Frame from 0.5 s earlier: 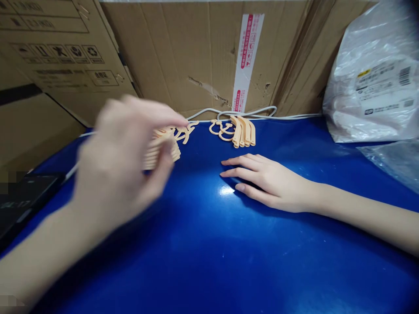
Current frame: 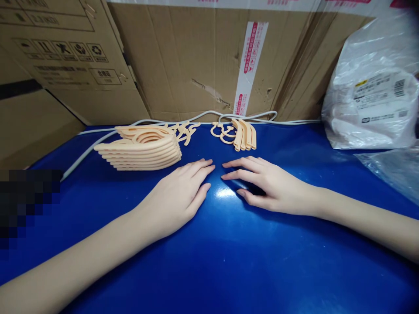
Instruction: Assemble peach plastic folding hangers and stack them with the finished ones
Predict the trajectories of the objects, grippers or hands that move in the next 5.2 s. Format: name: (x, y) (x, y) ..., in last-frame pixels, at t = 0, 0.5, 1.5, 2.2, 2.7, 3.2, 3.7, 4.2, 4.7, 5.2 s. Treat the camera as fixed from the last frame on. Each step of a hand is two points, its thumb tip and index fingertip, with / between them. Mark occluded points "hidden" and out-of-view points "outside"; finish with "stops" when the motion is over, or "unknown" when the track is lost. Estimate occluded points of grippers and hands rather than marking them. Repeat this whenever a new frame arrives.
peach long hanger arm: hidden hidden (238, 139) (236, 168) (224, 192) (233, 197) (235, 197) (234, 197) (231, 194) (230, 186)
peach long hanger arm: hidden hidden (242, 137) (236, 162) (224, 186) (231, 190) (232, 189) (231, 190) (228, 187) (226, 180)
bunch of short peach hanger clips: (186, 133) (186, 133) (186, 133) (186, 133) (186, 133) (186, 133) (186, 140) (210, 140) (214, 133) (214, 133)
left hand: (209, 184)/(215, 167) (210, 183)/(214, 167) (205, 183)/(212, 167) (209, 183)/(208, 151) (209, 191)/(207, 190) (206, 196)/(204, 195) (207, 196)/(205, 194) (206, 196)/(203, 195) (207, 194)/(203, 193) (210, 186)/(204, 185)
right hand: (238, 192)/(222, 181) (237, 170)/(229, 165) (230, 130)/(245, 133) (236, 170)/(230, 162) (229, 196)/(221, 186) (216, 167)/(213, 161) (162, 134)/(155, 137) (188, 134)/(188, 137) (220, 126)/(216, 132) (235, 132)/(235, 130)

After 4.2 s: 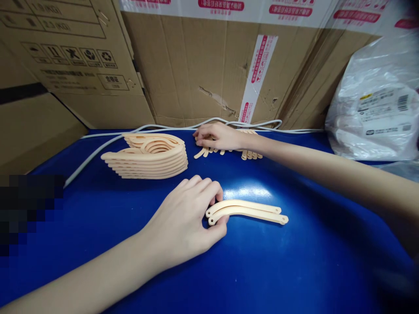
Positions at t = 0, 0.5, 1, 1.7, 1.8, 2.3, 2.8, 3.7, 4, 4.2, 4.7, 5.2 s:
peach long hanger arm: (247, 212) (244, 208) (240, 199) (239, 200) (239, 200) (239, 203) (241, 208) (243, 214) stops
peach long hanger arm: (244, 204) (240, 201) (236, 192) (235, 193) (235, 193) (236, 196) (239, 201) (241, 207) stops
peach hanger hook: (237, 146) (237, 146) (237, 146) (240, 147) (240, 146) (240, 145) (252, 128) (250, 183) stops
left hand: (219, 212)/(217, 211) (221, 209)/(216, 208) (223, 201)/(216, 199) (221, 202)/(217, 196) (221, 204)/(219, 196) (222, 204)/(224, 202) (225, 210)/(229, 207) (228, 215)/(236, 210) (229, 216)/(235, 211) (232, 219)/(235, 211) (220, 175)/(217, 163) (224, 171)/(220, 155)
right hand: (197, 143)/(196, 145) (236, 140)/(229, 145) (245, 143)/(244, 140) (237, 143)/(239, 144) (237, 143)/(239, 144) (239, 143)/(238, 145) (251, 136)/(251, 140) (252, 191)/(254, 195) (251, 192)/(254, 195) (250, 194)/(254, 196) (250, 196)/(255, 196) (253, 192)/(257, 193)

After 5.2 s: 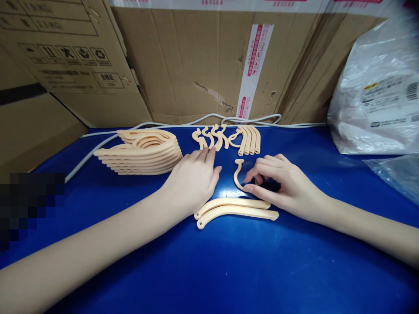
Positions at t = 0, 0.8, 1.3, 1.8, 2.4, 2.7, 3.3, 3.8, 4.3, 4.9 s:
pair of short peach hanger clips: (199, 140) (203, 182) (205, 175) (203, 170) (214, 175) (212, 174) (208, 174) (204, 176) stops
left hand: (216, 166)/(213, 150) (194, 200)/(204, 193) (200, 183)/(197, 185) (201, 181)/(202, 179) (201, 189)/(213, 184) (204, 191)/(209, 182) (201, 189)/(205, 180) (211, 199)/(212, 192) (217, 217)/(215, 214) (221, 217)/(218, 214)
right hand: (243, 186)/(248, 188) (248, 184)/(249, 189) (250, 184)/(250, 191) (248, 183)/(247, 189) (240, 192)/(227, 171) (239, 198)/(224, 173) (241, 195)/(224, 174) (249, 174)/(233, 171) (249, 172)/(238, 171) (250, 169)/(241, 168)

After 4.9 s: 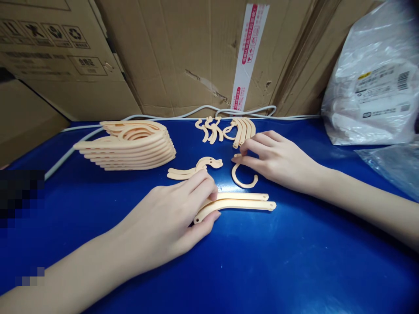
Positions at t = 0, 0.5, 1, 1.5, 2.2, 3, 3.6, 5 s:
peach long hanger arm: (234, 204) (236, 205) (245, 215) (240, 201) (180, 175) (192, 192) (204, 178) (211, 182)
peach hanger hook: (240, 174) (236, 175) (241, 150) (241, 151) (243, 155) (238, 153) (238, 140) (238, 145)
left hand: (214, 210)/(211, 206) (212, 210)/(214, 212) (216, 211)/(214, 212) (212, 191)/(207, 196) (192, 152)/(190, 182) (202, 188)/(205, 187) (205, 182)/(206, 190) (209, 188)/(213, 190)
right hand: (245, 160)/(235, 159) (241, 164)/(238, 167) (231, 167)/(235, 172) (234, 164)/(236, 174) (234, 173)/(235, 179) (234, 170)/(236, 165) (234, 150)/(235, 151) (233, 154)/(229, 142)

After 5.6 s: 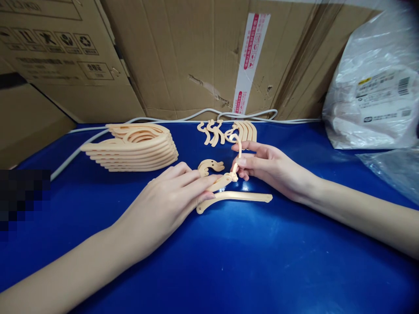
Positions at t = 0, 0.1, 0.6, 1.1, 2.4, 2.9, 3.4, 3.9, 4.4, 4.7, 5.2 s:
peach long hanger arm: (215, 185) (214, 185) (214, 185) (214, 188) (213, 190) (213, 191) (210, 187) (210, 187) (195, 194) (196, 193) (177, 211)
peach long hanger arm: (234, 195) (234, 195) (234, 195) (234, 195) (234, 195) (234, 195) (234, 195) (234, 195) (233, 195) (228, 194) (220, 195)
peach hanger hook: (238, 153) (238, 153) (238, 154) (239, 154) (238, 157) (238, 157) (238, 154) (237, 155) (224, 151) (209, 150) (199, 154)
left hand: (211, 193)/(221, 182) (211, 193)/(219, 182) (209, 190)/(211, 185) (212, 193)/(209, 190) (213, 197)/(209, 188) (214, 198)/(209, 188) (209, 191)/(210, 187) (207, 194)/(214, 183) (206, 194)/(216, 182) (205, 197)/(211, 176) (204, 178)/(198, 189)
right hand: (234, 163)/(229, 149) (234, 162)/(230, 149) (233, 163)/(231, 150) (234, 163)/(231, 147) (237, 168)/(222, 148) (235, 168)/(220, 152) (232, 164)/(226, 147) (231, 166)/(224, 149) (220, 187)/(220, 187) (220, 202)/(219, 198) (225, 189)/(221, 194)

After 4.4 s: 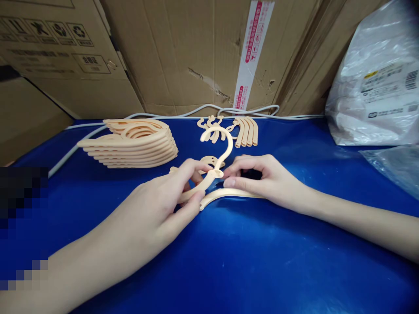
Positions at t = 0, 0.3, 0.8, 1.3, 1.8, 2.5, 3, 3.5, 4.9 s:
peach long hanger arm: (194, 191) (196, 189) (176, 208) (172, 212) (172, 217) (176, 222) (178, 220) (181, 215) (185, 212)
peach long hanger arm: (234, 192) (229, 191) (220, 192) (228, 189) (226, 194) (225, 198) (222, 198) (222, 194) (224, 194)
peach hanger hook: (225, 146) (210, 145) (199, 149) (202, 153) (207, 159) (212, 165) (208, 161) (209, 159) (214, 161)
left hand: (206, 190)/(216, 178) (205, 194)/(211, 172) (204, 174)/(198, 185) (206, 178)/(204, 183) (215, 185)/(210, 185) (221, 192)/(214, 191) (219, 188)/(209, 193) (216, 185)/(211, 193) (218, 189)/(214, 198)
right hand: (221, 184)/(220, 183) (220, 199)/(220, 195) (226, 185)/(222, 190) (231, 184)/(229, 192) (222, 203)/(231, 199) (221, 205)/(221, 191) (219, 206)/(224, 197) (220, 203)/(226, 199) (222, 203)/(225, 202)

